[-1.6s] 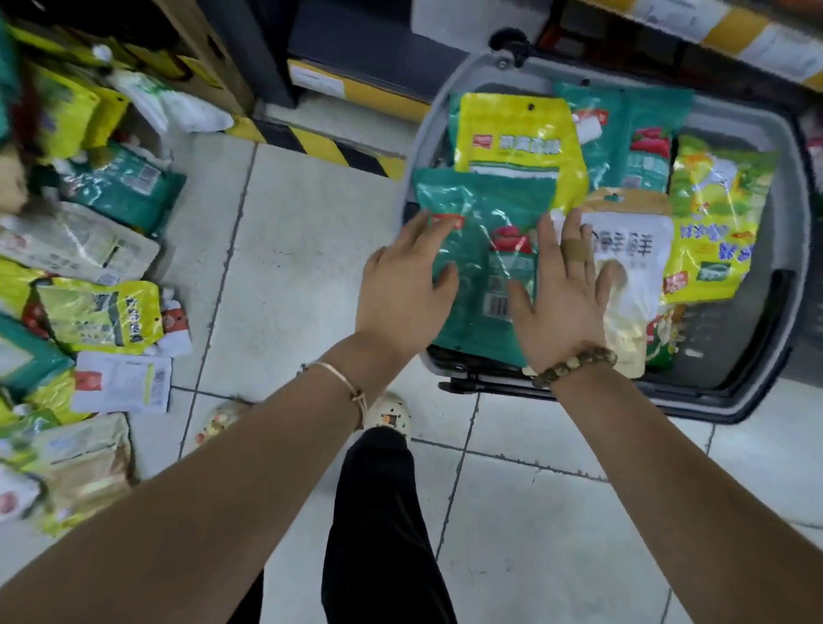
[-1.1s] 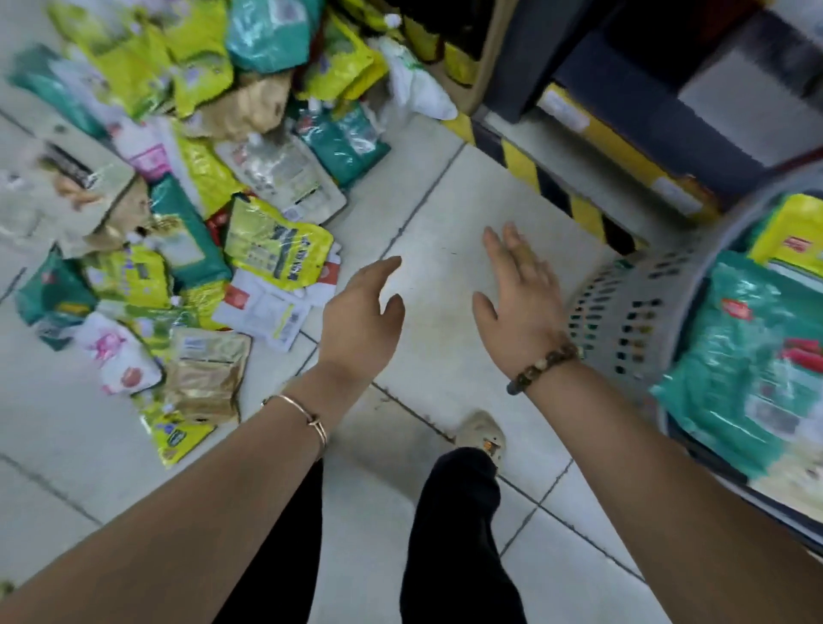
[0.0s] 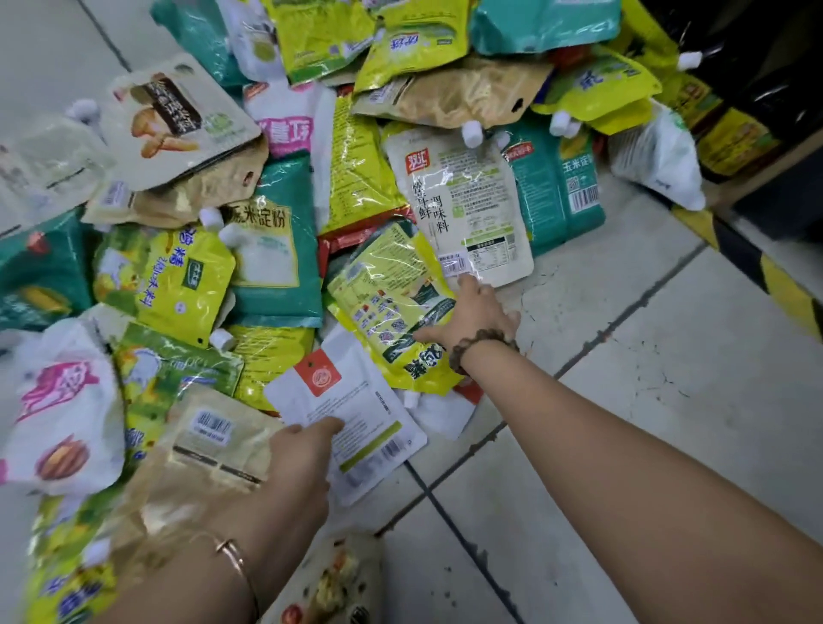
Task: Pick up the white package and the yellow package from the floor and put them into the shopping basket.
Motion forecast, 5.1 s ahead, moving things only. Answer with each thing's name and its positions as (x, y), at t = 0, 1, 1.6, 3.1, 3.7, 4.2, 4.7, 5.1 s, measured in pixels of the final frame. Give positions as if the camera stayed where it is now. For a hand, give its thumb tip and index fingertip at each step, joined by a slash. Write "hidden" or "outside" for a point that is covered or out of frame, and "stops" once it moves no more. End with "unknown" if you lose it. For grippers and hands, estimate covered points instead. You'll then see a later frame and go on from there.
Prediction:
white pouch with red label: (350, 414) (529, 268) outside hidden hidden hidden hidden hidden
yellow seasoning pouch with dark green trim: (396, 306) (746, 282) outside hidden hidden hidden hidden hidden
left hand: (342, 412)/(324, 423) (539, 257)/(525, 251) outside unknown
right hand: (412, 328)/(458, 282) (760, 325)/(816, 319) unknown

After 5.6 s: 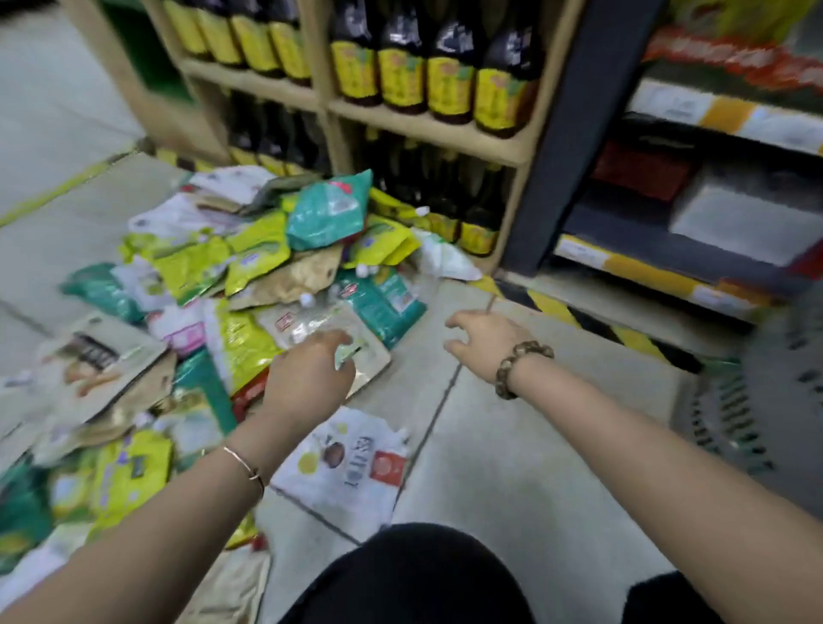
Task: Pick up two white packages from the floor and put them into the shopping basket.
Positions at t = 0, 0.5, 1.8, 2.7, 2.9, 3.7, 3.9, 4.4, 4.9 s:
white spouted mushroom seasoning pouch: (345, 470) (325, 460) (282, 437) (412, 367) (457, 321) outside outside outside outside
cream spouted pouch with green print: (337, 337) (337, 337) (328, 341) (515, 345) (577, 289) outside outside outside outside
left hand: (350, 353)/(352, 329) (244, 515)/(240, 493) (288, 443)/(282, 432) (408, 359)/(406, 342) (456, 314)/(445, 290) outside outside outside outside
right hand: (444, 334)/(445, 315) (340, 457)/(356, 412) (331, 359)/(363, 333) (525, 333)/(550, 309) (607, 280)/(651, 226) outside outside outside outside

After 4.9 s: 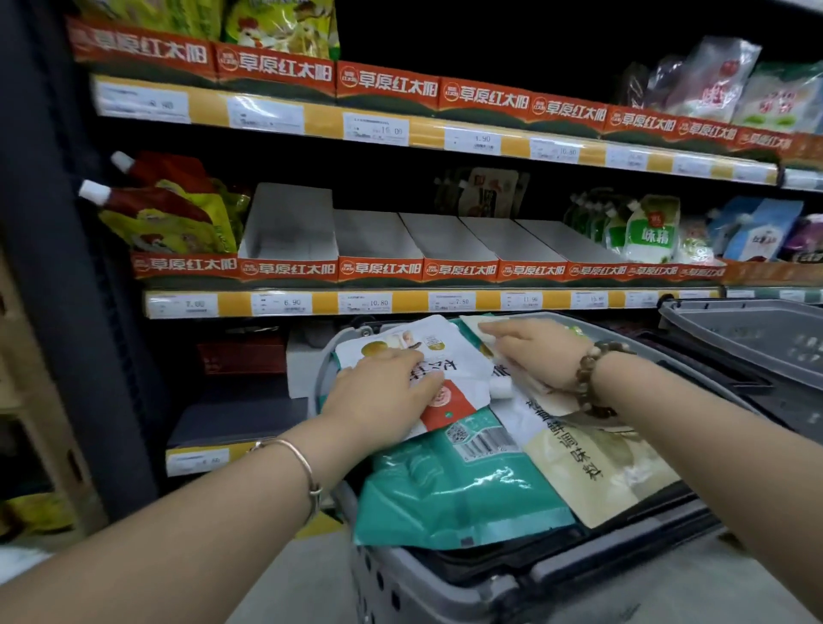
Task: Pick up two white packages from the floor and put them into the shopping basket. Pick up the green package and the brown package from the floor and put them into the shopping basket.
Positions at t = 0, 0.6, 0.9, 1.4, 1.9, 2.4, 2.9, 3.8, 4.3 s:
left hand: (430, 363)/(421, 347) outside outside outside outside outside outside unknown
right hand: (486, 334)/(465, 318) outside/(6, 402) outside outside outside outside outside outside outside

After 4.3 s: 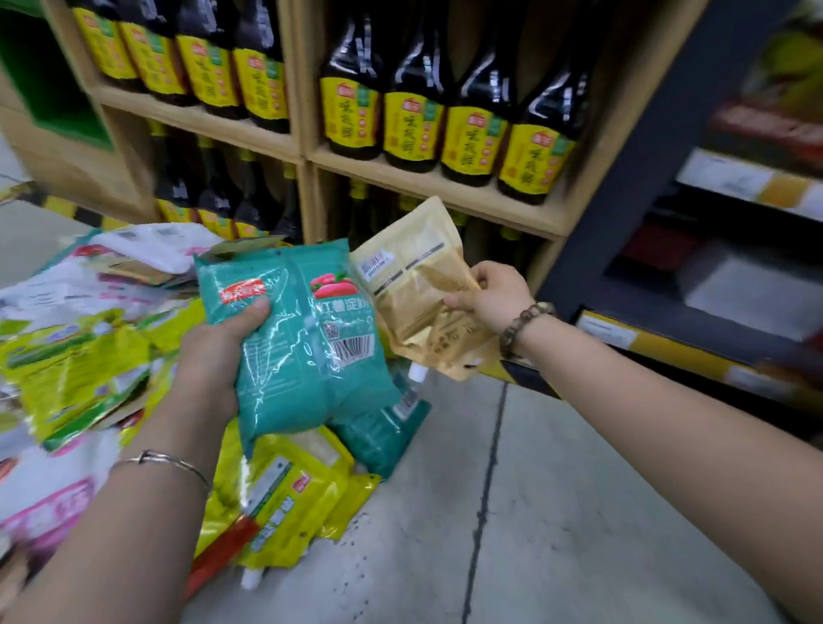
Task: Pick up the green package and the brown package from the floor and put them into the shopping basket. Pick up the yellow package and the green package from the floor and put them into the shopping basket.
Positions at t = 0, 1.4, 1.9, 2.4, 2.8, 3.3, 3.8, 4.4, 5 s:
green sweet potato starch bag: (298, 337) outside outside outside outside stops
brown spouted pouch: (424, 289) outside outside outside outside outside outside hidden hidden
left hand: (274, 302)/(277, 307) outside outside outside outside outside outside (369, 591)/(327, 468) outside

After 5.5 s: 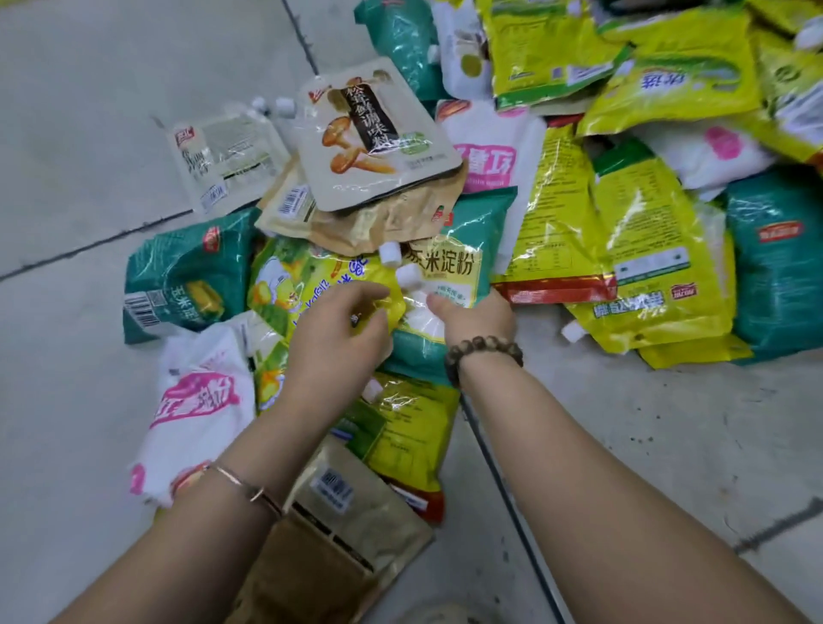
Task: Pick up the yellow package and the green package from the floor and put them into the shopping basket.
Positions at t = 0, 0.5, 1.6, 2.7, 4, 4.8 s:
green corn starch bag: (447, 283) (513, 372) (552, 454) hidden hidden hidden
yellow spouted pouch with cartoon chicken: (321, 286) (346, 317) (482, 308) hidden hidden hidden
left hand: (372, 307)/(384, 290) (368, 324)/(347, 244) (485, 233)/(451, 248) unknown
right hand: (431, 293)/(455, 297) (516, 388)/(524, 389) (590, 452)/(588, 463) unknown

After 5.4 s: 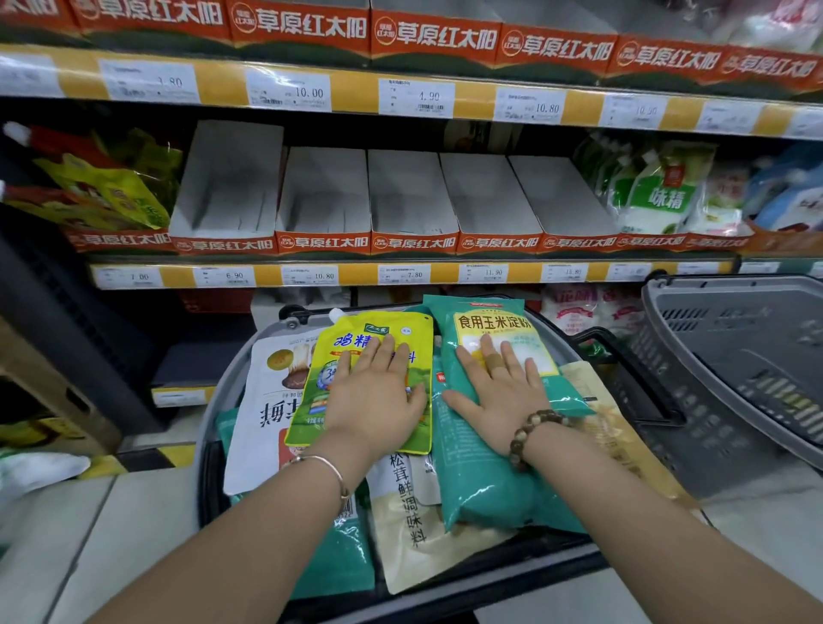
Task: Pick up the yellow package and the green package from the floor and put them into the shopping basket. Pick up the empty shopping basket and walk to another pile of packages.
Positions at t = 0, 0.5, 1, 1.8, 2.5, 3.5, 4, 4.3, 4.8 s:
left hand: (420, 374)/(403, 332) (420, 375)/(402, 334) (415, 378)/(398, 340) (415, 380)/(398, 342) (402, 379)/(401, 349) unknown

